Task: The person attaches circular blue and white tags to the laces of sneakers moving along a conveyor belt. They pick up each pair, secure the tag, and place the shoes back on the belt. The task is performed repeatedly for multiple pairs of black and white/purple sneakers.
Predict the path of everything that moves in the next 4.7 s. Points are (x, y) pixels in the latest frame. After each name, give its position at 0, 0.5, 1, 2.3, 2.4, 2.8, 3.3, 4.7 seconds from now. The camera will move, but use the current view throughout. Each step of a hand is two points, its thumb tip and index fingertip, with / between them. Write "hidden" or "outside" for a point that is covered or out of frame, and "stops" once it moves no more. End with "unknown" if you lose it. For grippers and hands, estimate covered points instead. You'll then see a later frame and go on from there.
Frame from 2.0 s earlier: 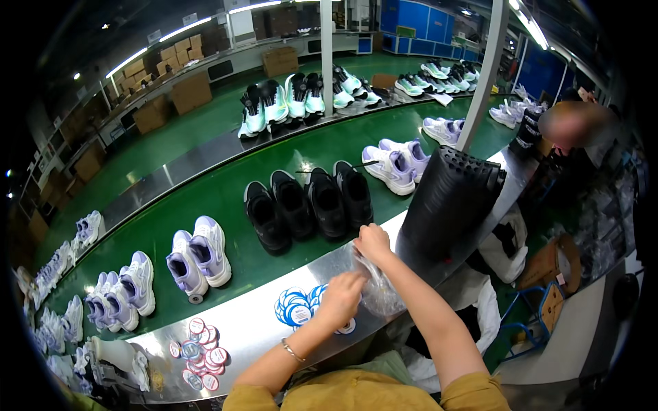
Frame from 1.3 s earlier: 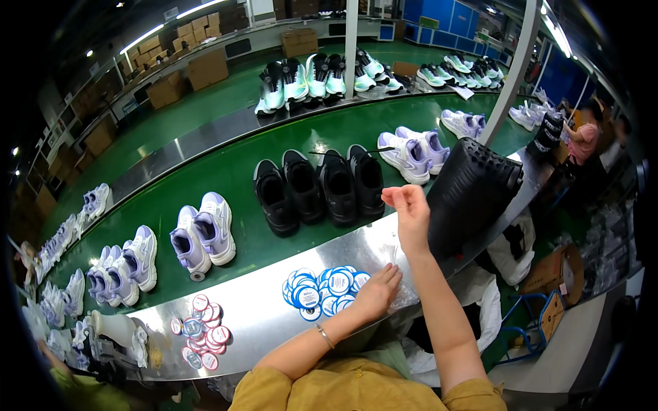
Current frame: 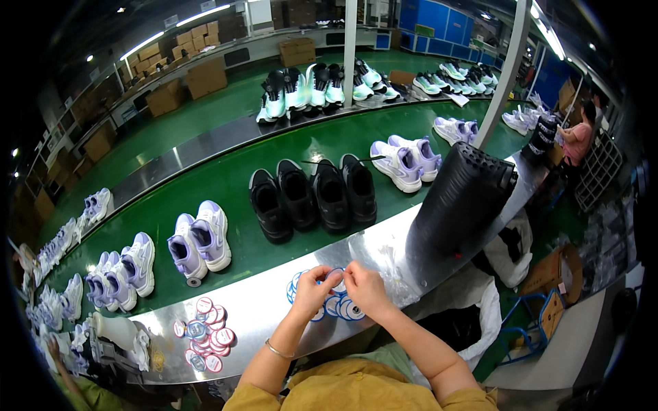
round blue and white tag: (335, 277) (317, 286) hidden hidden hidden (261, 234) (258, 233) hidden
thin clear plastic fastener: (344, 270) (320, 276) (291, 250) (268, 228) (260, 229) (256, 228) (250, 222) (254, 226)
left hand: (338, 274)/(338, 276) (317, 276)/(319, 276) (279, 248)/(280, 248) (262, 228)/(265, 228) (256, 229)/(258, 230) (239, 225)/(243, 228) (244, 227)/(246, 222) (255, 238)/(250, 225)
right hand: (346, 274)/(349, 274) (327, 280)/(328, 279) (297, 252)/(299, 252) (276, 227)/(279, 228) (267, 231)/(270, 231) (272, 231)/(274, 228) (258, 221)/(255, 218) (258, 235)/(254, 222)

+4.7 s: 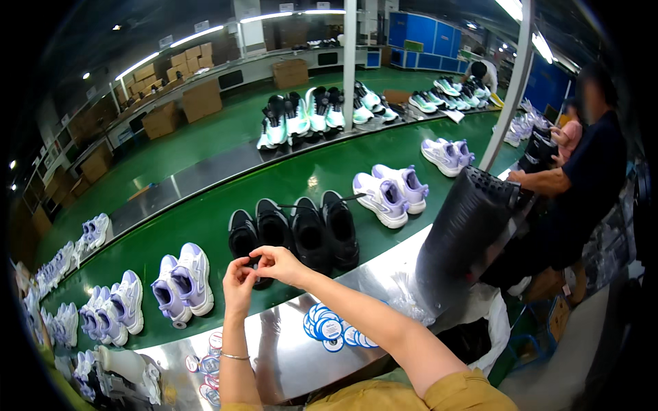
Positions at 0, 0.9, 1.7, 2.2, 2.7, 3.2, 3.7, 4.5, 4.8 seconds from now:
round blue and white tag: hidden hidden hidden hidden hidden (389, 293) (386, 289) (388, 278) (390, 275)
thin clear plastic fastener: hidden hidden (396, 255) (406, 229) (424, 207) (397, 269) (402, 277) (393, 273) (393, 270)
left hand: (253, 275)/(247, 262) (309, 268)/(297, 253) (397, 295)/(399, 281) (413, 305)/(413, 293) (409, 300)/(412, 286) (390, 299)/(387, 285) (386, 285)/(381, 281) (386, 278)/(380, 277) (390, 276)/(384, 274)
right hand: (257, 272)/(252, 258) (388, 264)/(392, 262) (392, 254)/(396, 257) (405, 226)/(410, 232) (427, 204)/(425, 212) (404, 269)/(397, 269) (403, 276)/(402, 277) (397, 275)/(398, 276) (398, 271)/(399, 271)

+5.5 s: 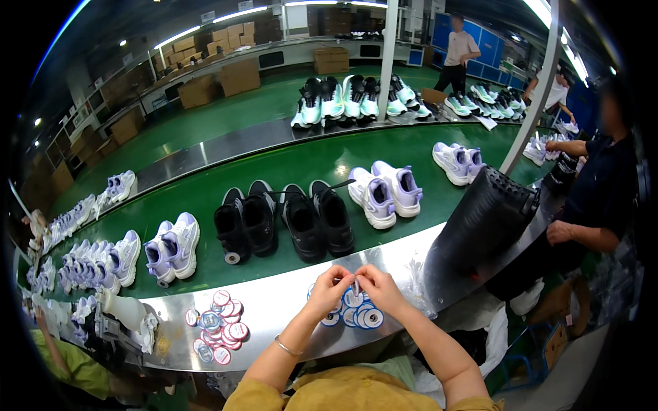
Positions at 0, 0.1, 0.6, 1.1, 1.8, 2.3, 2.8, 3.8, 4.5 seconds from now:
black sneaker with silver trim: (302, 222) (302, 222) (302, 222) (302, 222) (302, 222) (302, 222) (302, 222) (302, 222) (281, 233)
round blue and white tag: (356, 285) (348, 284) hidden hidden hidden (312, 245) hidden hidden hidden
thin clear plastic fastener: (354, 274) (344, 272) (321, 243) (316, 243) (312, 239) (303, 230) (301, 233) (304, 240) hidden
left hand: (352, 277)/(350, 278) (342, 276)/(340, 277) (315, 247)/(311, 244) (311, 243)/(313, 243) (299, 233)/(301, 232) (301, 240)/(299, 233) (300, 243)/(294, 235) (305, 246)/(300, 238) (290, 251)/(272, 243)
right hand: (358, 278)/(358, 276) (348, 276)/(347, 274) (330, 246)/(331, 248) (321, 242)/(322, 242) (333, 243)/(336, 243) (312, 231)/(308, 224) (307, 238)/(302, 229) (308, 242)/(305, 236) (299, 277)/(301, 270)

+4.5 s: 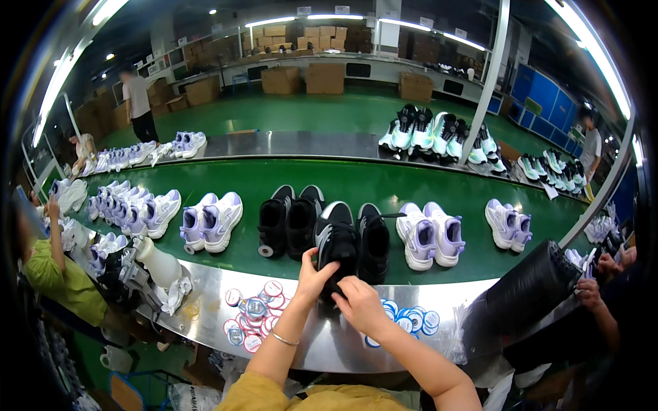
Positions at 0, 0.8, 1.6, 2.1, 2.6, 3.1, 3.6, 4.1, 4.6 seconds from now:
black sneaker with silver trim: (336, 245) (351, 269) (351, 268) (332, 243) (328, 232) stops
black sneaker with silver trim: (373, 242) (373, 242) (373, 242) (367, 238) (365, 245) (351, 293) (345, 308) (336, 307) (332, 299)
left hand: (336, 263)/(320, 250) (349, 308)/(335, 278) (353, 308)/(340, 292) (322, 244)/(310, 244) (303, 236)/(307, 239) (333, 305)/(321, 287) (319, 305)/(325, 297) (309, 305)/(311, 297) (314, 301)/(317, 294)
right hand: (338, 292)/(342, 286) (375, 293)/(363, 281) (375, 300)/(361, 286) (361, 262)/(366, 250) (369, 262)/(370, 252) (341, 350)/(337, 339) (368, 285)/(366, 270) (358, 310)/(353, 300) (360, 323)/(355, 308)

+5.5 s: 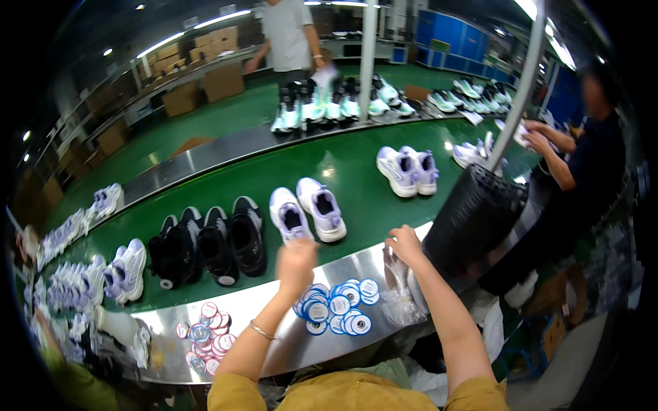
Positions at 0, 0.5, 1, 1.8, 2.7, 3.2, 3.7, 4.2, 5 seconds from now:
round blue and white tag: hidden hidden hidden (381, 273) (351, 276) (347, 279) (338, 278) (330, 280) (308, 280)
thin clear plastic fastener: hidden (392, 239) (410, 221) (388, 269) (355, 271) (350, 274) (341, 272) (331, 275) (299, 274)
left hand: (307, 257)/(312, 246) (411, 312)/(419, 296) (394, 301)/(399, 288) (382, 275)/(382, 270) (354, 276)/(349, 272) (348, 280)/(345, 274) (340, 278)/(336, 271) (331, 281)/(329, 278) (301, 280)/(301, 282)
right hand: (390, 242)/(393, 237) (391, 235)/(392, 236) (414, 223)/(411, 222) (389, 269)/(392, 271) (359, 273)/(360, 274) (355, 277)/(357, 278) (347, 276)/(348, 275) (336, 278)/(338, 277) (308, 280)/(307, 277)

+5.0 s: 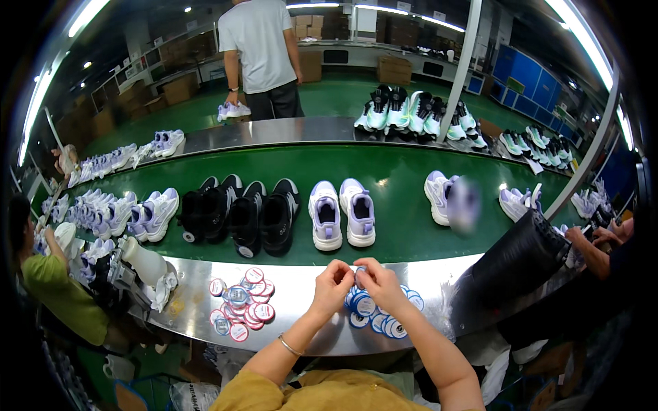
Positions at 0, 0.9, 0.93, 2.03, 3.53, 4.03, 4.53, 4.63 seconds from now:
round blue and white tag: (360, 273) (322, 235) (321, 233) (325, 227) (315, 228) (312, 229) (302, 233) (306, 229)
thin clear plastic fastener: (353, 266) (321, 232) (321, 231) (322, 223) (312, 225) (310, 226) stops
left hand: (353, 273)/(352, 274) (319, 234)/(321, 233) (321, 234)/(322, 233) (317, 228)/(318, 222) (317, 235)/(315, 227) (313, 236)/(311, 227) (306, 237)/(303, 228) (306, 237)/(303, 227)
right hand: (361, 273)/(360, 271) (334, 236)/(334, 236) (333, 235)/(334, 236) (328, 226)/(325, 215) (320, 234)/(317, 225) (318, 235)/(315, 227) (309, 236)/(308, 227) (310, 236)/(309, 225)

